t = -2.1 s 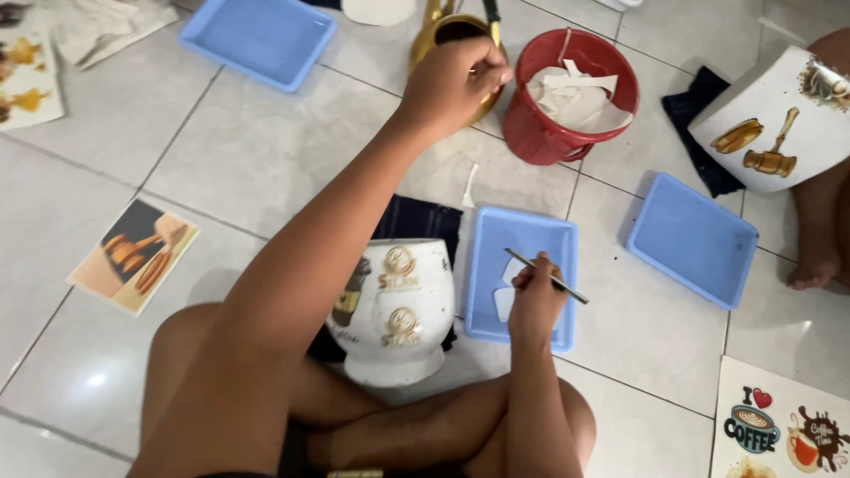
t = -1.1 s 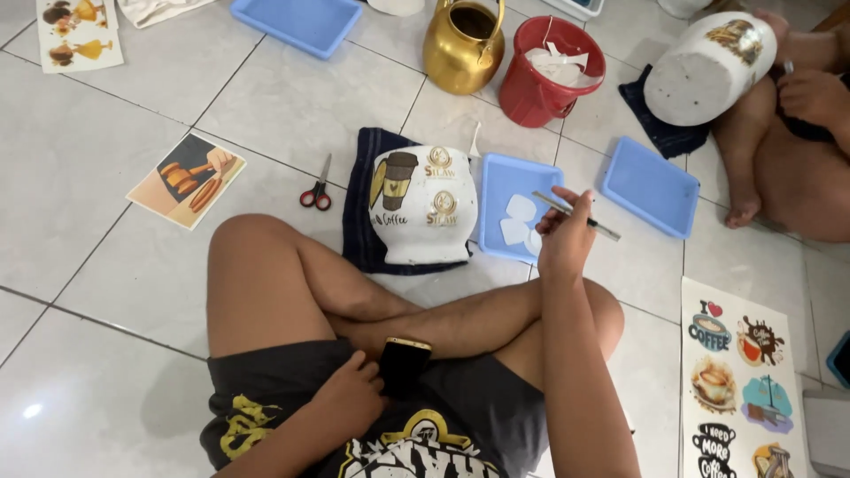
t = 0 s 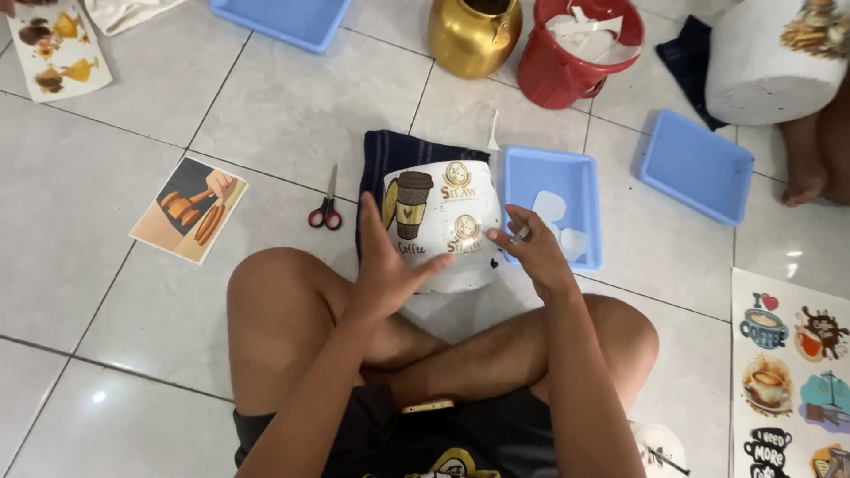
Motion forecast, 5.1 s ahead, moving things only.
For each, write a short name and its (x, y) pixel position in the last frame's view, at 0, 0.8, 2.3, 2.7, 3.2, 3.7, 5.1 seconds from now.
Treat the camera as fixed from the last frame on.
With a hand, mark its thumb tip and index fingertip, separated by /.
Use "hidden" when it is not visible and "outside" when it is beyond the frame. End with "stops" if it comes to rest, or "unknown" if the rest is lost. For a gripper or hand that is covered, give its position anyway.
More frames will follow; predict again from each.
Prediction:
white ceramic pot with coffee and gold logo decals: (442, 223) (442, 223) (462, 230) (444, 231) (443, 228) (442, 229) (435, 232)
slim metal craft knife: (519, 234) (548, 229) (546, 269) (519, 255) (509, 246) (499, 248) (468, 263)
left hand: (450, 265)/(363, 198) (454, 275)/(451, 210) (497, 205)/(485, 170) (476, 198)/(446, 166) (481, 197)/(447, 162) (485, 204)/(444, 153) (470, 217)/(437, 150)
right hand: (481, 231)/(508, 210) (534, 204)/(535, 199) (545, 251)/(547, 239) (513, 240)/(515, 224) (502, 233)/(503, 219) (492, 236)/(496, 221) (462, 254)/(469, 239)

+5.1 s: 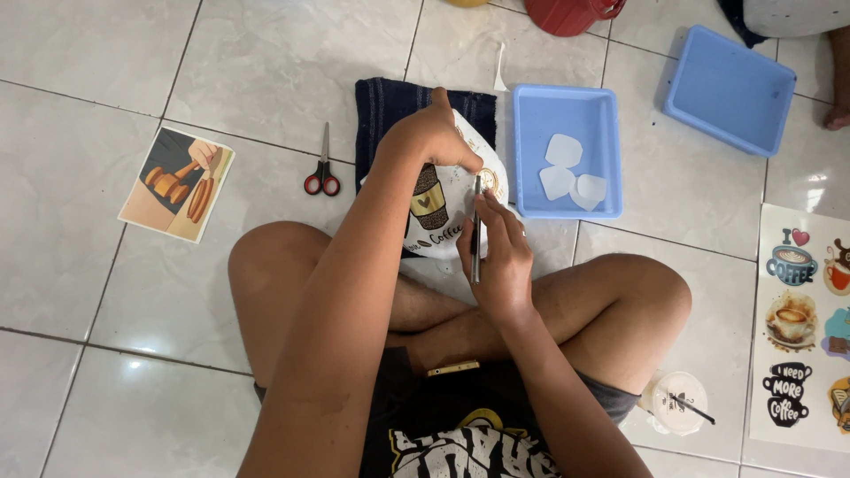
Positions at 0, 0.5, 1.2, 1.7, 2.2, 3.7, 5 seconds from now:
slim metal craft knife: (477, 230) (491, 229) (508, 228) (509, 233) (505, 238) (541, 191) (522, 198)
left hand: (476, 178)/(434, 101) (474, 169)/(436, 84) (485, 177)/(446, 97) (482, 169)/(444, 96) (487, 175)/(444, 100) (456, 197)/(406, 114) (456, 194)/(406, 111)
right hand: (469, 220)/(476, 204) (484, 223)/(485, 205) (498, 225)/(497, 199) (498, 229)/(499, 202) (495, 232)/(497, 208) (529, 191)/(526, 179) (499, 192)/(503, 197)

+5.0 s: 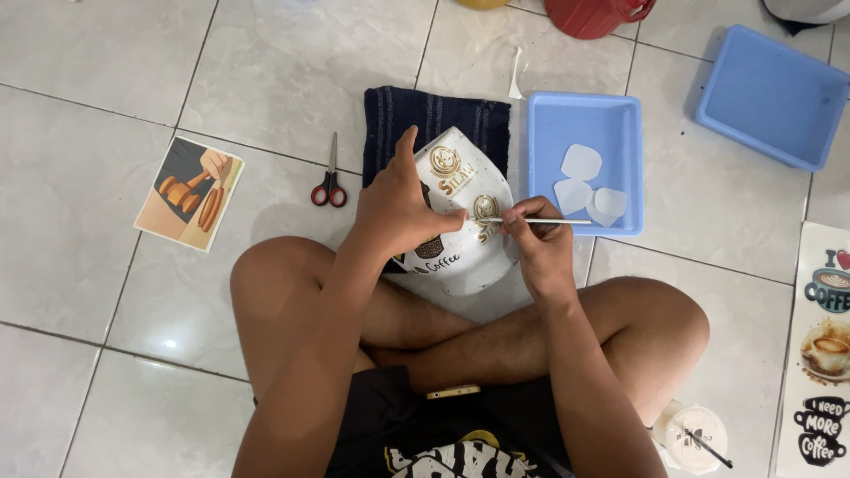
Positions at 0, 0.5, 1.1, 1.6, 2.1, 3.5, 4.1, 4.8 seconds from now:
slim metal craft knife: (531, 220) (531, 221) (531, 220) (534, 220) (536, 222) (516, 235) (548, 219) (555, 208)
left hand: (459, 218)/(410, 130) (461, 220)/(414, 135) (474, 224)/(415, 143) (469, 223)/(415, 150) (468, 225)/(419, 158) (442, 200)/(411, 169) (466, 198)/(459, 200) (533, 57)/(534, 46)
right hand: (507, 213)/(511, 218) (508, 213)/(511, 217) (507, 211)/(510, 214) (509, 213)/(512, 216) (512, 213)/(514, 216) (496, 227)/(488, 217) (540, 210)/(527, 201) (564, 196)/(540, 191)

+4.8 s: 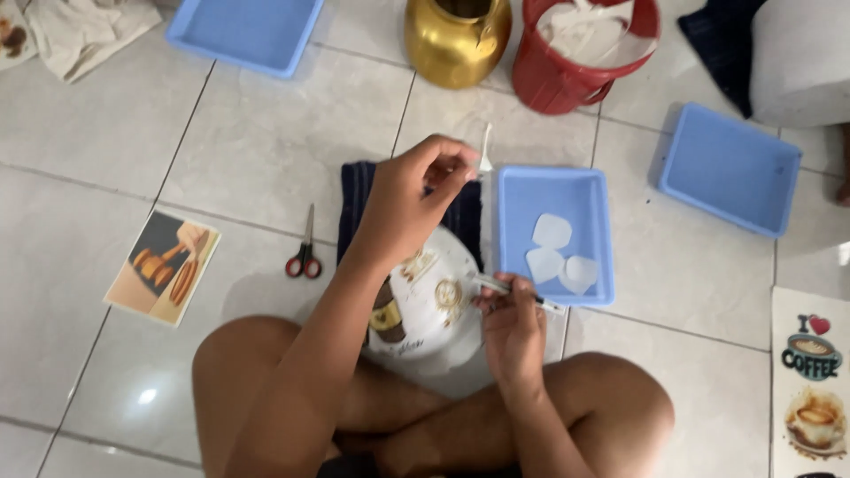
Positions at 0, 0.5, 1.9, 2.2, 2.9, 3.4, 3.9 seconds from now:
white ceramic pot with coffee and gold logo decals: (422, 300) (422, 300) (422, 300) (422, 300) (416, 285) (406, 250) (397, 239)
slim metal craft knife: (515, 292) (508, 297) (531, 287) (508, 294) (562, 321) (520, 320) (494, 280)
left hand: (476, 168)/(477, 157) outside outside (534, 53)/(508, 72) (422, 227)/(418, 248) (427, 185)/(418, 181) (419, 240)/(397, 136)
right hand: (524, 281)/(501, 274) (516, 285)/(487, 287) outside (501, 282)/(471, 286) (565, 310)/(545, 300) (520, 308)/(501, 295) (493, 274)/(478, 246)

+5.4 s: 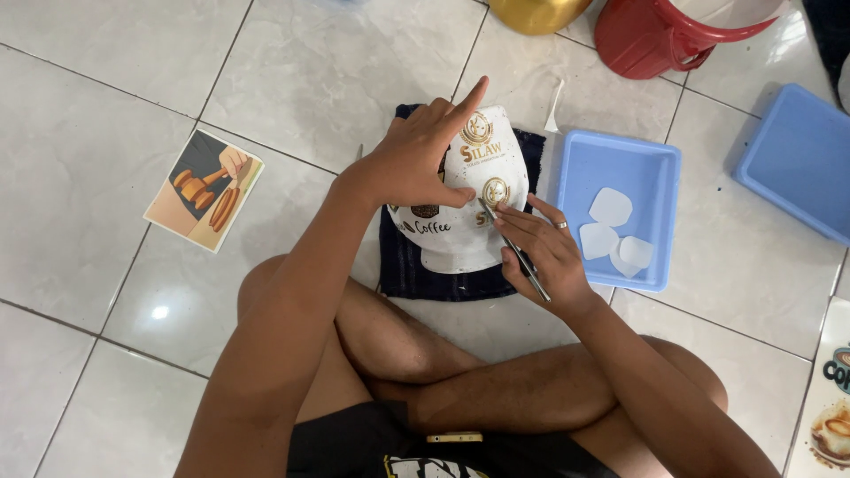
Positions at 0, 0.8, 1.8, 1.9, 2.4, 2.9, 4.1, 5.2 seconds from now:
slim metal craft knife: (514, 250) (510, 252) (504, 263) (504, 262) (500, 264) (505, 264) (518, 259) (532, 264)
left hand: (472, 201)/(486, 83) (470, 201)/(485, 85) (454, 209)/(453, 117) (451, 211)/(450, 120) (444, 212)/(442, 125) (443, 214)/(439, 128) (455, 209)/(454, 115) (464, 210)/(461, 121)
right hand: (505, 244)/(497, 228) (503, 244)/(494, 232) (487, 259)/(479, 242) (486, 260)/(476, 243) (484, 264)/(474, 249) (487, 266)/(475, 250) (510, 254)/(496, 245) (519, 260)/(511, 237)

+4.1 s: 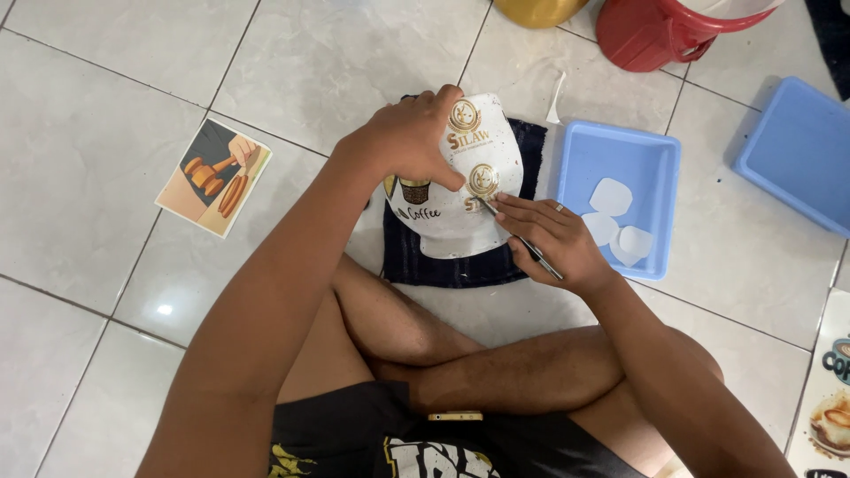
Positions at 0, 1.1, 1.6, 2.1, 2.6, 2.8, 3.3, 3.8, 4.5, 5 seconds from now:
white ceramic pot with coffee and gold logo decals: (454, 177) (464, 180) (459, 203) (442, 225) (441, 225) (441, 225) (442, 227) (447, 226) (457, 223) (457, 223)
slim metal craft knife: (519, 238) (532, 242) (638, 273) (516, 287) (508, 276) (507, 278) (504, 279) (498, 286) (500, 290) (498, 294)
left hand: (459, 189)/(458, 99) (467, 190)/(464, 105) (475, 216)/(437, 134) (459, 227)/(387, 176) (464, 232)/(385, 180) (464, 234)/(386, 183) (465, 236)/(386, 183) (480, 239)/(403, 186) (496, 243)/(426, 185) (497, 244)/(429, 186)
right hand: (511, 234)/(498, 224) (520, 238)/(512, 215) (634, 245)/(624, 231) (509, 267)/(512, 250) (500, 259)/(502, 241) (499, 262)/(500, 245) (501, 263)/(503, 247) (495, 269)/(508, 254) (493, 280)/(517, 263) (489, 286)/(514, 265)

